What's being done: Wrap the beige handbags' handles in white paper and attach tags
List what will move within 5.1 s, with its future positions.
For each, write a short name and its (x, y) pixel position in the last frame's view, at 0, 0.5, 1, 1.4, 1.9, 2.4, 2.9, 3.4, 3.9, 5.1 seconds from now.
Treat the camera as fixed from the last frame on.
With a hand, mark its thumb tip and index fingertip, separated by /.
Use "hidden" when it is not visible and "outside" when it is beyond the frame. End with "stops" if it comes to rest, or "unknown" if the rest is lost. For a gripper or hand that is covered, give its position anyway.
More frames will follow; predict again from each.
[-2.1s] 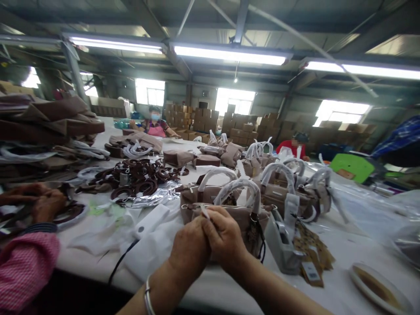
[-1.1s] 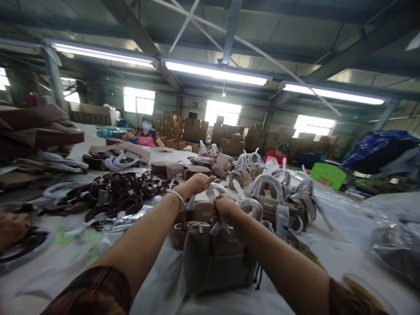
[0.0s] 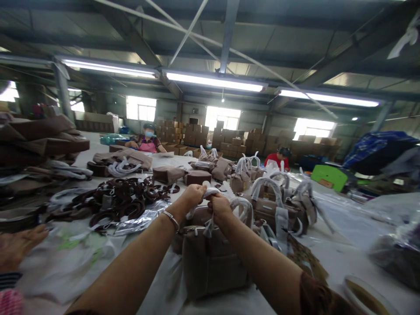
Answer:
small white paper strip: (209, 192) (208, 187) (209, 189) (206, 191) (207, 191) (208, 192) (207, 192) (208, 191) (211, 184) (217, 180)
left hand: (207, 184)/(205, 195) (205, 190)/(206, 196) (205, 189)/(208, 193) (204, 189)/(207, 193) (204, 190)/(206, 191) (204, 192)/(206, 193) (205, 192)/(206, 194) (206, 192)/(207, 192) (210, 190)/(210, 185) (218, 202)/(219, 199)
right hand: (206, 194)/(207, 194) (210, 197)/(208, 191) (208, 190)/(209, 185) (207, 191)/(208, 187) (207, 191)/(207, 187) (206, 191)/(207, 188) (208, 187)/(207, 189) (207, 189)/(207, 188) (209, 174)/(210, 178) (216, 170)/(217, 174)

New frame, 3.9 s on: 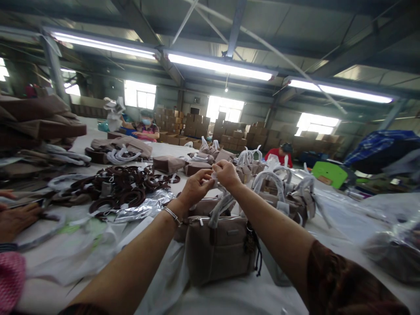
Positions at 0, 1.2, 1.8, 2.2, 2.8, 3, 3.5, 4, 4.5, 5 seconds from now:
brown paper hang tag: hidden hidden hidden hidden hidden hidden hidden hidden (304, 264) (314, 249)
bag charm with dark cords: (253, 242) (253, 242) (253, 242) (253, 242) (263, 239) (254, 238) stops
left hand: (214, 182)/(214, 176) (222, 195)/(223, 192) (210, 223)/(212, 209) (225, 239)/(223, 223) (256, 242)/(253, 233) (255, 258)/(252, 248) (259, 286)/(255, 277) (261, 298)/(261, 292) (254, 305)/(257, 302) (245, 307)/(250, 306)
right hand: (213, 165)/(213, 169) (220, 161)/(221, 165) (274, 203)/(275, 197) (272, 246)/(268, 234) (276, 247)/(269, 234) (311, 257)/(305, 251) unknown

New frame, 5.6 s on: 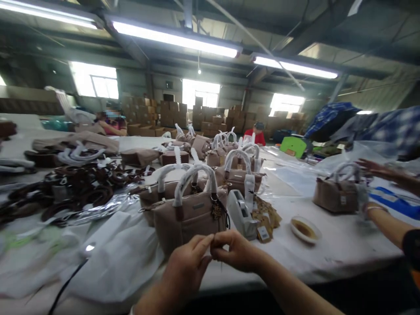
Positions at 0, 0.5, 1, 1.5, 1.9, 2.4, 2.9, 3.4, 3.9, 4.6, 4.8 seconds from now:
brown paper hang tag: (220, 258) (213, 258) (213, 231) (206, 235) (200, 238) (191, 242) (183, 240) (184, 241) (179, 239) (184, 229) (184, 232)
left hand: (206, 255)/(214, 241) (184, 234)/(188, 238) (179, 201)/(181, 197) (174, 207)/(183, 206) (172, 202)/(174, 209) (166, 215)/(171, 220) (172, 220)/(173, 214) (172, 226)/(177, 221) (169, 217)/(173, 220) (174, 218)/(177, 221) (174, 217)/(177, 220)
right hand: (216, 248)/(216, 252) (193, 232)/(188, 234) (197, 203)/(193, 208) (186, 202)/(179, 201) (187, 206)/(181, 208) (183, 215)/(179, 216) (185, 223)/(185, 212) (189, 220)/(186, 222) (182, 215)/(180, 217) (184, 206)/(181, 210) (181, 206)/(182, 213)

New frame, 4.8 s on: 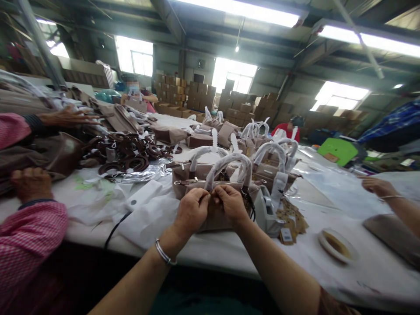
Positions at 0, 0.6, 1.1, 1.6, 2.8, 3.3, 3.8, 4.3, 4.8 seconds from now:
bag charm with dark cords: (249, 203) (249, 203) (249, 203) (249, 203) (259, 223) (267, 228) (260, 212) (256, 219) (258, 218)
left hand: (208, 196)/(210, 199) (210, 193)/(213, 197) (211, 193)/(213, 199) (218, 203)/(225, 191) (268, 210)/(259, 211) (267, 212)/(257, 216) (261, 211)/(251, 209) (260, 211)/(254, 215) (256, 210)/(248, 217)
right hand: (216, 187)/(215, 193) (215, 188)/(215, 193) (212, 189)/(214, 195) (259, 190)/(259, 186) (258, 210)/(253, 215) (264, 217)/(260, 224) (262, 220)/(259, 217) (253, 221)/(246, 224) (259, 223)/(251, 221)

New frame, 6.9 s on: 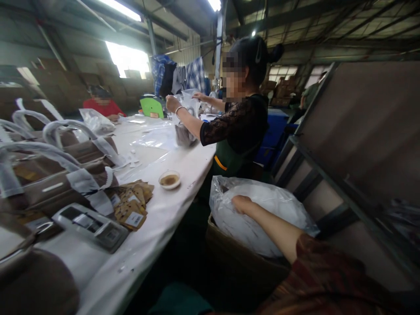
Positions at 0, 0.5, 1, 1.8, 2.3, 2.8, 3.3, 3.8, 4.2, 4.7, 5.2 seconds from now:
white wrapping paper sheet: hidden hidden (198, 185) outside outside outside outside outside outside outside outside
right hand: (230, 196)/(232, 199) (242, 198)/(241, 203) (197, 182)/(198, 180) outside outside outside outside outside outside outside outside

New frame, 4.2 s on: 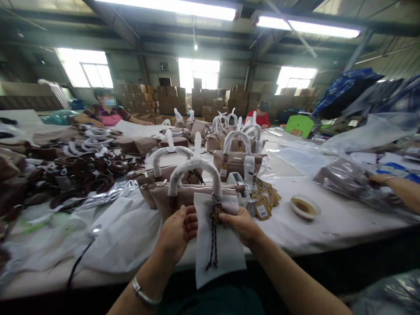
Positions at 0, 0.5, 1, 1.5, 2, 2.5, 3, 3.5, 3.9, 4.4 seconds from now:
bag charm with dark cords: (215, 215) (217, 217) (219, 219) (220, 218) (220, 220) (222, 225) (223, 224) hidden hidden hidden
white wrapping paper sheet: (220, 240) (219, 213) (225, 230) (225, 239) (224, 241) (223, 245) (226, 242) (223, 237) (222, 234) (218, 229)
left hand: (192, 206)/(198, 209) (214, 212)/(216, 224) (217, 213)/(221, 219) (219, 213)/(221, 216) (219, 215)/(223, 216) (221, 217)/(223, 217) (220, 218)/(222, 219) (220, 220)/(221, 218) (220, 219)/(221, 221) (222, 216)/(223, 219)
right hand: (219, 215)/(217, 209) (216, 216)/(219, 221) (231, 210)/(236, 196) (233, 206)/(228, 209) (230, 221)/(223, 221) (232, 229)/(224, 222) (226, 215)/(227, 223) (223, 212)/(225, 216) (224, 221)/(220, 218) (217, 236)/(211, 220)

